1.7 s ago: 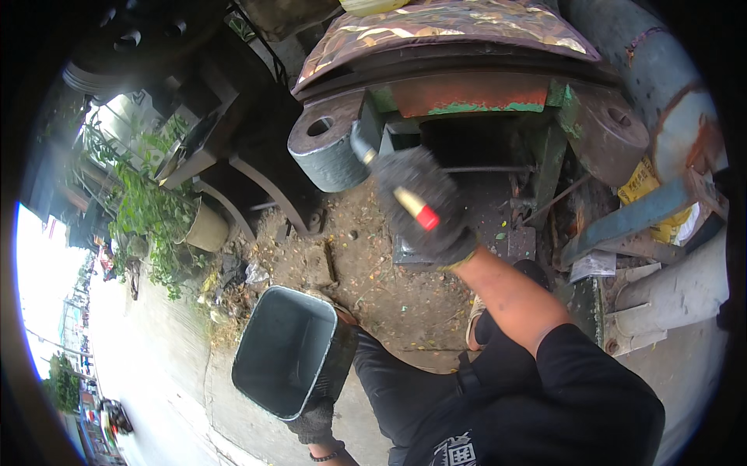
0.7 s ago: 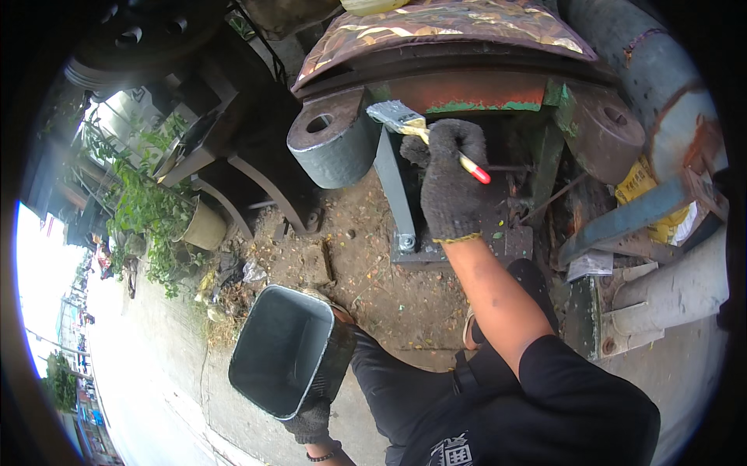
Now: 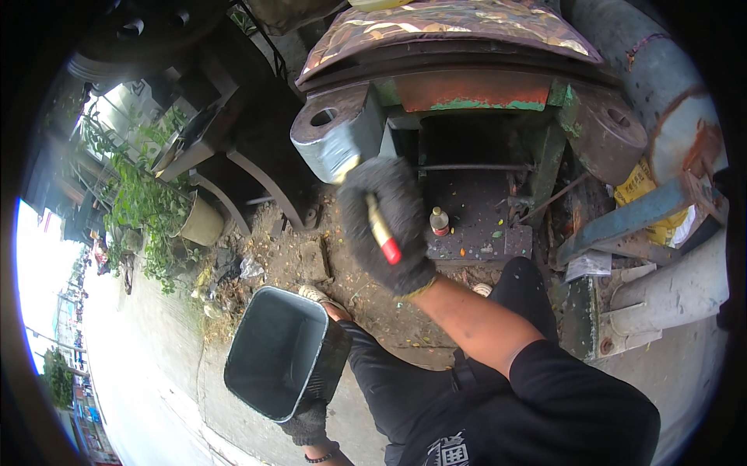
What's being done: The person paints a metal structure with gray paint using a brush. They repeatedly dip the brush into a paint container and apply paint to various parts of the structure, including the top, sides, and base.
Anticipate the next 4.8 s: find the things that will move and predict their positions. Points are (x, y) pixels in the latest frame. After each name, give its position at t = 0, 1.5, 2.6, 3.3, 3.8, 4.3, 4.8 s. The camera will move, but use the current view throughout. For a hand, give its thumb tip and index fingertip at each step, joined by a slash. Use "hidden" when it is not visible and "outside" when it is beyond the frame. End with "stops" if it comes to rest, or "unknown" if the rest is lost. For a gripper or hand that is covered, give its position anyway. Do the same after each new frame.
paintbrush with red-tipped wooden handle: (362, 192) (422, 149) (380, 178) (285, 158) (316, 207) (424, 190) (339, 203)
dark square paint container: (285, 354) (279, 265) (296, 269) (298, 261) (304, 255) (296, 261) (298, 265)
left hand: (315, 392)/(274, 372) (306, 287)/(252, 289) (320, 285)/(271, 284) (324, 277)/(277, 277) (328, 274)/(279, 276) (319, 280)/(271, 277) (316, 283)/(267, 282)
right hand: (350, 190)/(356, 181) (427, 143)/(422, 140) (384, 181)/(387, 156) (298, 167)/(278, 152) (326, 218)/(304, 209) (427, 206)/(415, 194) (339, 222)/(330, 205)

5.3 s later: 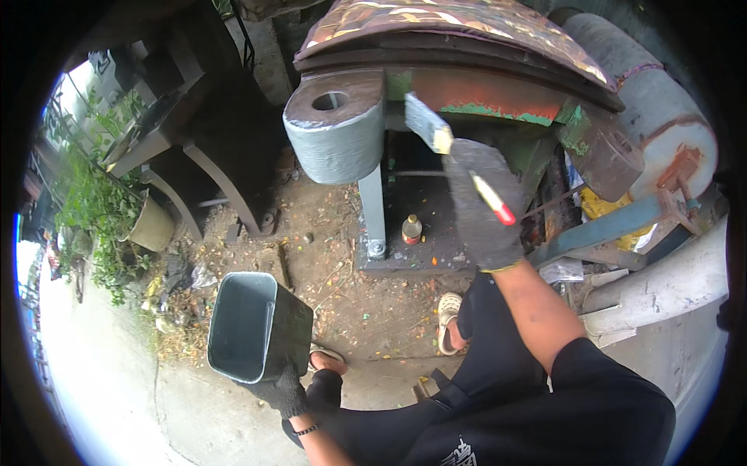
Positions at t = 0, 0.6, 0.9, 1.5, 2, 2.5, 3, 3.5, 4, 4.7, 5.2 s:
paintbrush with red-tipped wooden handle: (455, 156) (413, 170) (459, 135) (449, 129) (436, 139) (450, 127) (449, 124) (454, 118) (431, 144) (431, 123) (437, 109)
dark square paint container: (257, 329) (254, 366) (256, 357) (253, 358) (252, 362) (238, 369) (248, 363) (251, 357) (259, 353) (253, 355) (259, 352)
left hand: (280, 354)/(224, 353) (280, 386)/(228, 390) (286, 381)/(232, 384) (272, 386)/(239, 387) (270, 394)/(236, 391) (273, 406)/(236, 402) (266, 395)/(238, 395) (285, 387)/(240, 385) (275, 387)/(248, 386) (281, 387)/(242, 386) (294, 386)/(245, 381)
right hand: (451, 171)/(446, 154) (413, 186)/(407, 168) (456, 137)/(454, 127) (441, 125)/(437, 124) (436, 130)/(432, 129) (445, 115)/(437, 118) (442, 115)/(437, 117) (442, 116)/(448, 112) (411, 151)/(424, 139) (412, 129)/(423, 118) (420, 113)/(426, 104)

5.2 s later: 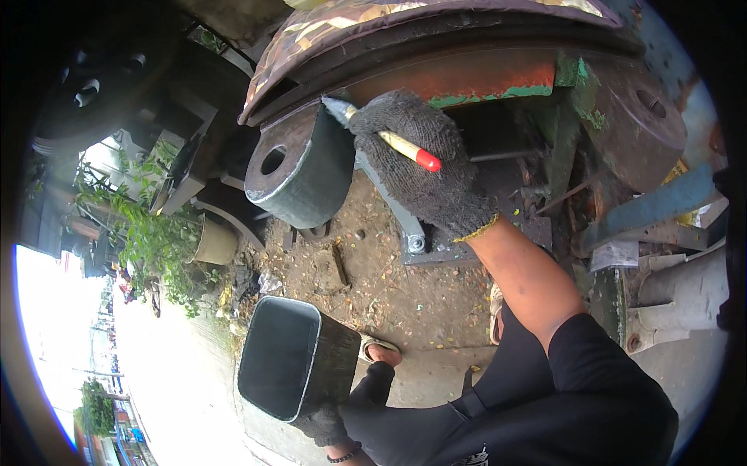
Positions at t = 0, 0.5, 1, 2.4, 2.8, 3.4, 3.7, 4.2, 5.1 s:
paintbrush with red-tipped wooden handle: (377, 130) (376, 130) (381, 136) (378, 160) (389, 167) (381, 161) (396, 163) (394, 166) (408, 161)
dark square paint container: (295, 359) (294, 359) (296, 356) (299, 359) (302, 354) (308, 358) (316, 357) stops
left hand: (323, 387)/(285, 382) (325, 389)/(288, 383) (319, 387)/(288, 383) (323, 386)/(292, 383) (327, 383)/(297, 375) (332, 385)/(307, 377) (342, 386)/(315, 378) (347, 385)/(324, 374) (342, 381)/(323, 368)
right hand: (359, 142)/(360, 131) (356, 146)/(356, 135) (361, 153)/(363, 142) (375, 181)/(373, 169) (380, 177)/(375, 165) (379, 174)/(371, 163) (394, 176)/(387, 165) (396, 178)/(379, 166) (402, 175)/(389, 166)

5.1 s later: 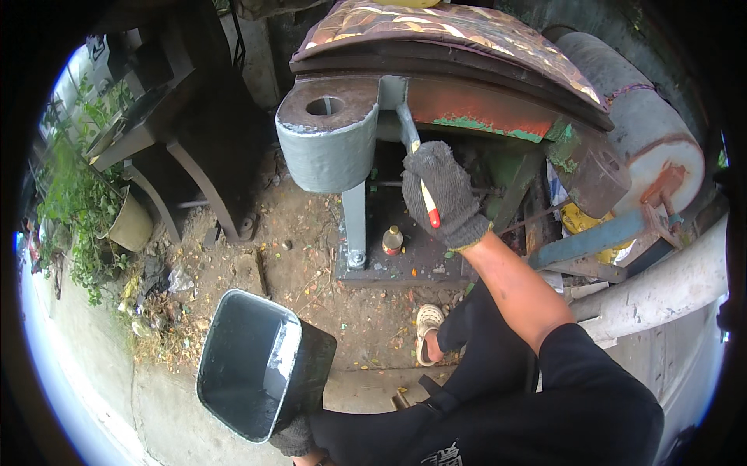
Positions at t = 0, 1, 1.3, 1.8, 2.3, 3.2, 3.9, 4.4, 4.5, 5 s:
paintbrush with red-tipped wooden handle: (418, 161) (529, 172) (414, 136) (523, 164) (405, 151) (414, 142) (402, 152) (410, 142) (401, 156) (411, 139)
dark square paint container: (264, 365) (269, 359) (254, 373) (253, 364) (248, 374) (269, 374) (265, 373) stops
left hand: (292, 394)/(264, 380) (292, 389)/(270, 381) (284, 395)/(260, 387) (282, 392)/(256, 383) (278, 397)/(250, 387) (291, 401)/(263, 394) (282, 396)/(258, 392) (292, 412)/(272, 397) (294, 409)/(274, 398) (281, 405)/(259, 398)
right hand: (405, 172)/(401, 160) (515, 170)/(518, 161) (397, 145)/(401, 135) (513, 166)/(514, 157) (404, 153)/(404, 146) (397, 166)/(396, 149) (393, 160)/(390, 148) (396, 161)/(391, 147) (388, 166)/(384, 153) (409, 146)/(405, 135)

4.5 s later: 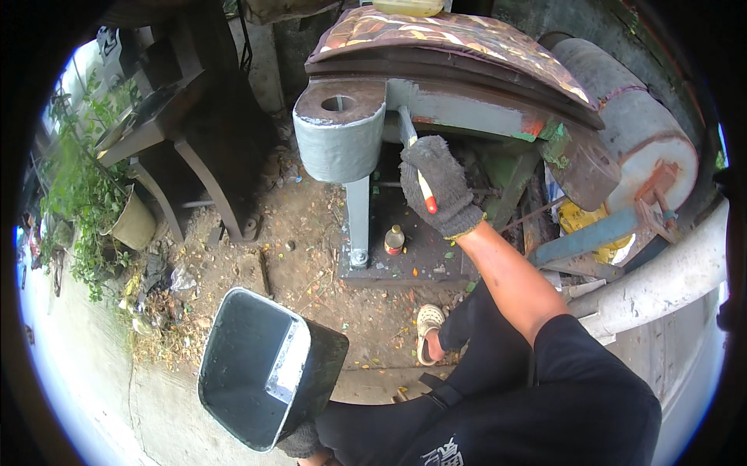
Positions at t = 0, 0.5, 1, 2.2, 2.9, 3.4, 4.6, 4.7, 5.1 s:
paintbrush with red-tipped wooden handle: (417, 155) (427, 139) (442, 130) (439, 122) (424, 133) (429, 139) (420, 163) (427, 169) (437, 171)
dark square paint container: (271, 367) (272, 365) (272, 363) (276, 358) (275, 361) (274, 361) (250, 374) (244, 377) (229, 385)
left hand: (298, 402)/(279, 390) (287, 394)/(265, 387) (287, 387)/(266, 379) (292, 392)/(271, 382) (284, 387)/(261, 383) (282, 385)/(259, 378) (267, 403)/(230, 403) (253, 406)/(219, 407) (232, 418)/(204, 420)
right hand: (404, 164)/(401, 151) (425, 145)/(422, 135) (430, 136)/(428, 125) (430, 132)/(429, 122) (414, 144)/(412, 130) (419, 147)/(418, 134) (414, 164)/(413, 154) (420, 170)/(419, 159) (441, 168)/(437, 164)

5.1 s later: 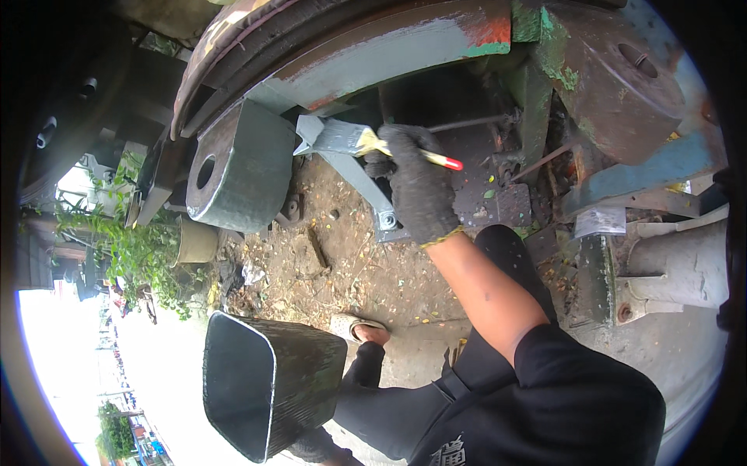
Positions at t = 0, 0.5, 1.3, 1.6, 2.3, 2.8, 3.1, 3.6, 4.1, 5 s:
paintbrush with red-tipped wooden handle: (383, 144) (369, 159) (351, 136) (359, 128) (354, 132) (354, 137) (355, 140) (341, 152) (355, 148) (358, 148)
left hand: (272, 410)/(256, 412) (271, 409)/(253, 410) (272, 407)/(253, 410) (273, 405)/(252, 408) (276, 403)/(254, 406) (279, 402)/(255, 405) (281, 403)/(257, 407) (282, 402)/(257, 406) (286, 402)/(259, 406) (290, 407)/(264, 407)
right hand: (385, 139)/(381, 135) (377, 153)/(372, 150) (345, 123)/(343, 130) (356, 117)/(354, 123) (357, 129)/(352, 125) (361, 132)/(352, 130) (354, 134)/(345, 133) (344, 137)/(339, 132) (347, 142)/(342, 141) (356, 136)/(347, 136)

